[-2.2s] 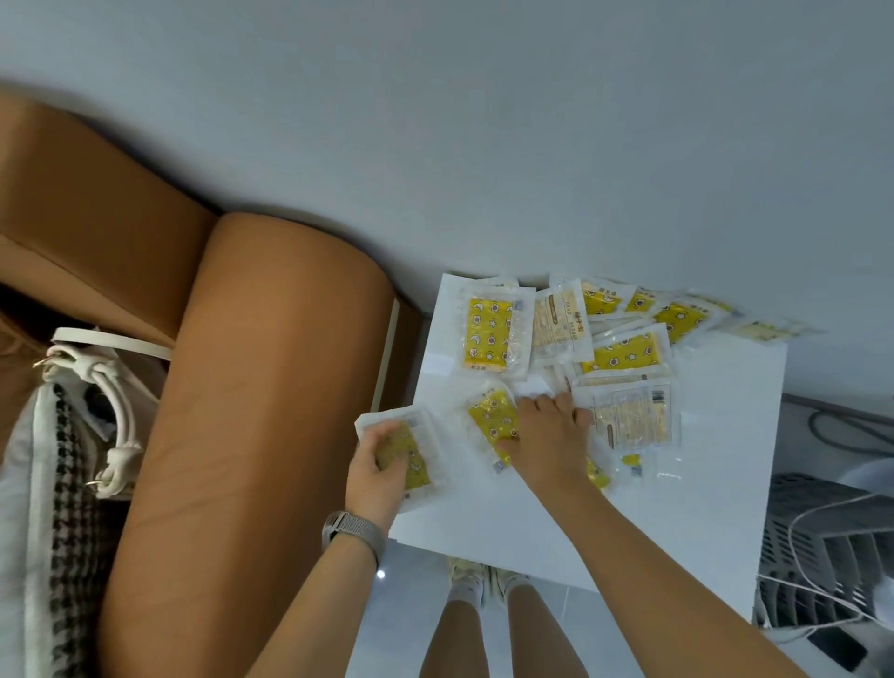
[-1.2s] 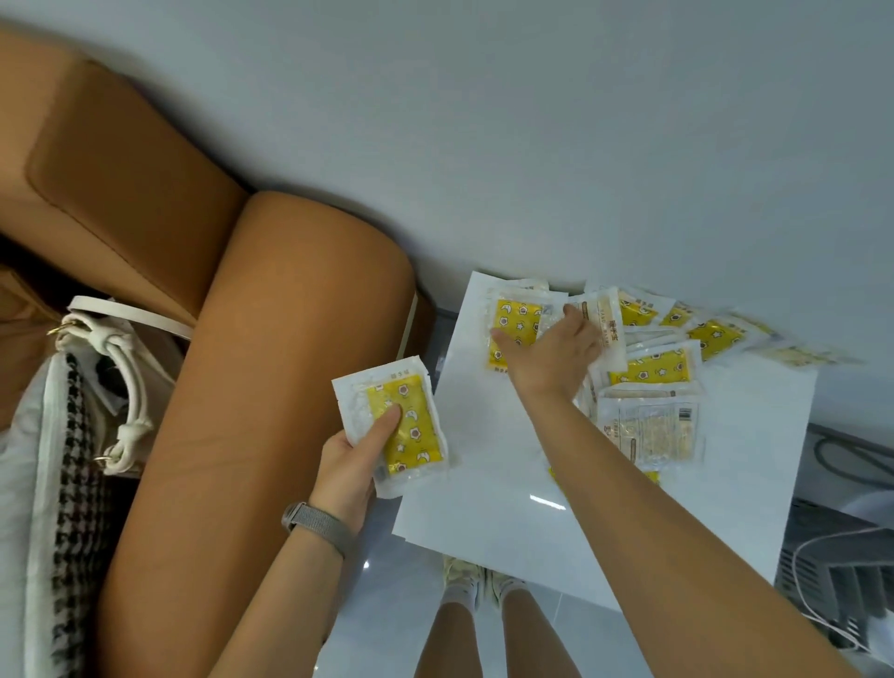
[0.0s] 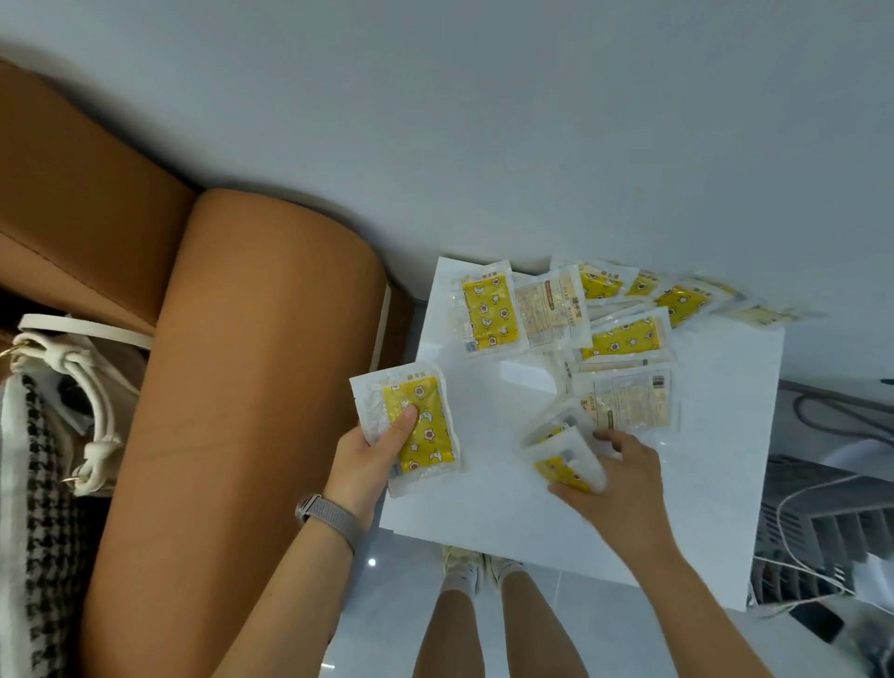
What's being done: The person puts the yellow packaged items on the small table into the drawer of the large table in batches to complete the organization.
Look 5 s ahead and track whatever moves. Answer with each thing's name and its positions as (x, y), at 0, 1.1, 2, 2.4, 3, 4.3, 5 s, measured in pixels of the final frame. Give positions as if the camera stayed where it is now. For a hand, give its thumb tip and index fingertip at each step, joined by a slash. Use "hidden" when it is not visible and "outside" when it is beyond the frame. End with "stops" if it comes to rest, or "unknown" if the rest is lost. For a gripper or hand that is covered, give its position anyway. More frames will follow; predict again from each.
stack of yellow packets: (409, 424) (312, 512) hidden hidden hidden outside outside
small bunch of yellow packets: (566, 453) (591, 516) hidden hidden hidden outside outside
left hand: (414, 411)/(419, 407) (346, 490)/(337, 464) unknown
right hand: (548, 490)/(564, 466) (573, 495)/(583, 486) unknown

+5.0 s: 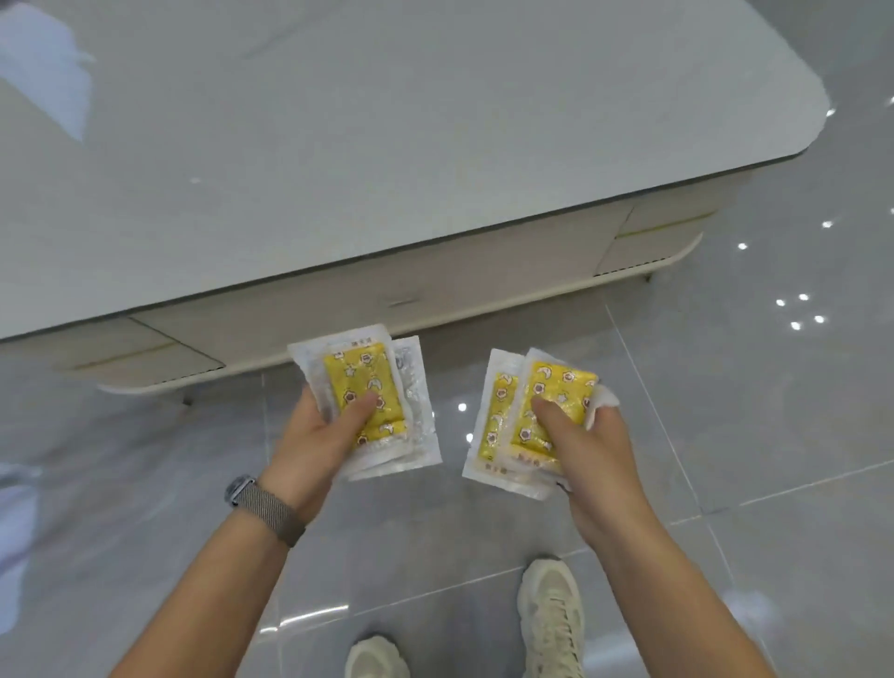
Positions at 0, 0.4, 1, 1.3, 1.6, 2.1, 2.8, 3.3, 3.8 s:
stack of yellow packets: (369, 401) (346, 509) (382, 520) (390, 508) (372, 541) (273, 477) (225, 457) (255, 442) (309, 436)
small bunch of yellow packets: (536, 419) (554, 498) (434, 484) (393, 477) (366, 515) hidden hidden hidden hidden
wide white table drawer: (398, 294) (398, 294) (398, 294) (398, 294) (398, 294) (398, 294) (421, 289) (454, 374) (445, 395)
left hand: (373, 395)/(369, 367) (357, 503)/(328, 453) (346, 476)/(382, 463) (358, 476)/(412, 449) (286, 497)/(398, 483) (278, 443)/(291, 440) (215, 415)/(238, 407) (253, 409)/(269, 401) (301, 396)/(296, 387)
right hand: (534, 401)/(538, 385) (546, 476)/(554, 448) (436, 452)/(423, 447) (413, 438)/(390, 429) (362, 486)/(374, 428) (388, 367)/(381, 371) (405, 316)/(402, 315) (452, 479)/(440, 460) (379, 396)/(389, 421)

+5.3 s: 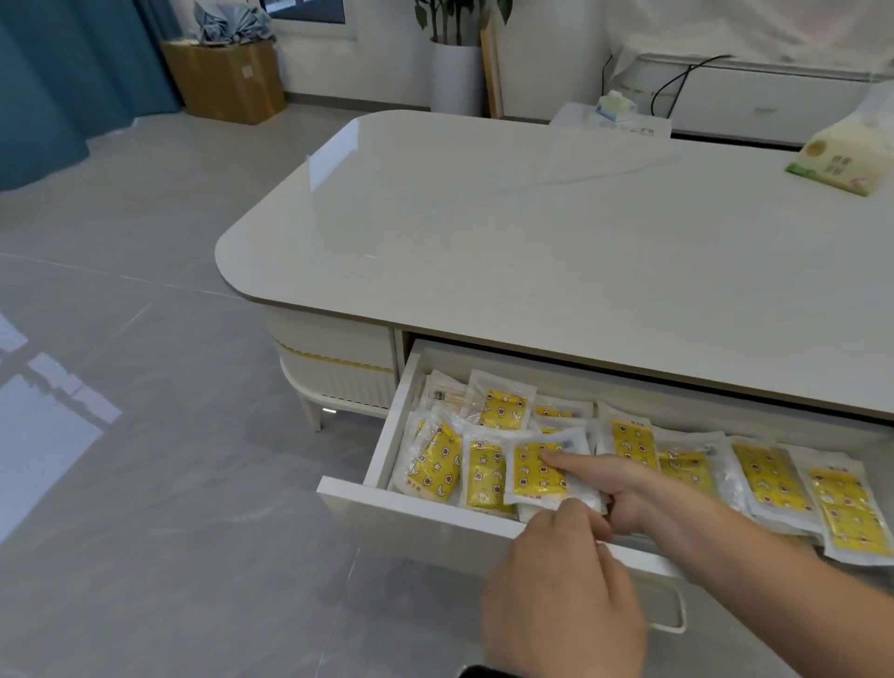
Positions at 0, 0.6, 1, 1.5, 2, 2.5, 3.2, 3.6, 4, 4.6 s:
stack of yellow packets: (549, 472) (561, 433) (606, 481) (571, 492) (577, 491) (577, 491) hidden hidden hidden hidden
wide white table drawer: (629, 559) (629, 559) (629, 559) (629, 559) (629, 559) (658, 546) (635, 436) (628, 424) (669, 332) hidden
left hand: (608, 517)/(612, 496) (539, 538)/(545, 480) (543, 551)/(541, 485) (550, 557)/(540, 487) (540, 557)/(541, 498) (605, 558)/(614, 530) (546, 535)/(559, 508) (549, 564)/(541, 508) (414, 531)/(407, 412) unknown
right hand: (531, 463)/(533, 478) (554, 418)/(548, 433) (594, 476)/(589, 468) (554, 492)/(585, 505) (581, 486)/(607, 496) (629, 556)/(703, 629) (605, 450)/(602, 446) (593, 453)/(601, 425) (718, 496)/(663, 425) unknown

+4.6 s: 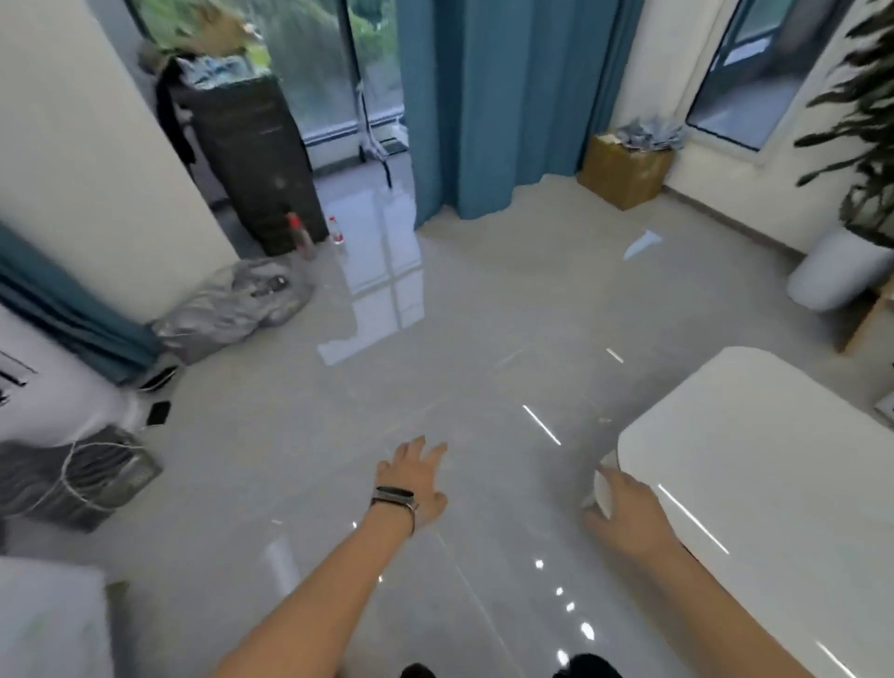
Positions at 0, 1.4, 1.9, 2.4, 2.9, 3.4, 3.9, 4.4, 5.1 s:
left hand: (445, 489)/(443, 436) outside outside outside outside outside outside outside outside
right hand: (580, 518)/(599, 474) outside outside outside outside outside outside outside outside

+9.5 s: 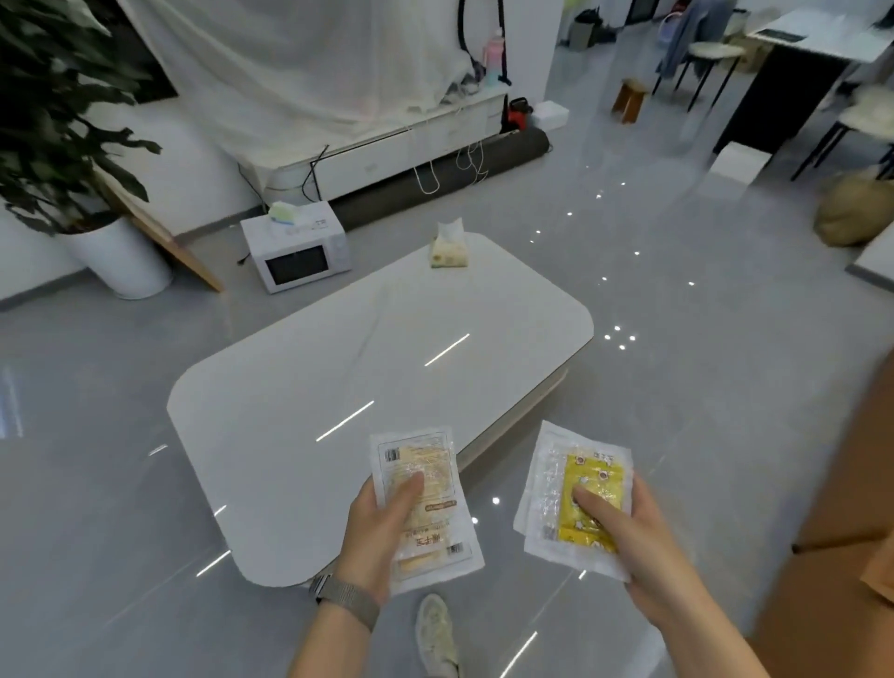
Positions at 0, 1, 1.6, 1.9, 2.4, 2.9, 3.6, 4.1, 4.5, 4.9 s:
wide white table drawer: hidden (485, 422) (485, 422) (485, 422) (469, 452) (496, 465) (514, 483) stops
stack of beige-backed yellow packets: (425, 509) (521, 404) (523, 437) (494, 464) (468, 473) (472, 468) (495, 472) (518, 450) (509, 470) (502, 476)
small bunch of yellow packets: (578, 499) (556, 387) (523, 434) hidden hidden hidden hidden hidden hidden hidden
left hand: (421, 479)/(421, 469) (543, 395)/(516, 395) (522, 426)/(511, 428) (494, 452)/(484, 456) (467, 462)/(459, 462) (472, 456)/(460, 459) (489, 463)/(482, 461) (513, 448)/(509, 444) (502, 501)/(502, 489) (496, 507)/(495, 500)
right hand: (574, 495)/(582, 466) (554, 381)/(543, 383) (521, 418)/(507, 412) (508, 437)/(502, 440) (483, 466)/(469, 453) (510, 494)/(502, 488) (538, 520)/(541, 522) (512, 447)/(508, 454) (495, 469)/(507, 472) (492, 476)/(499, 476)

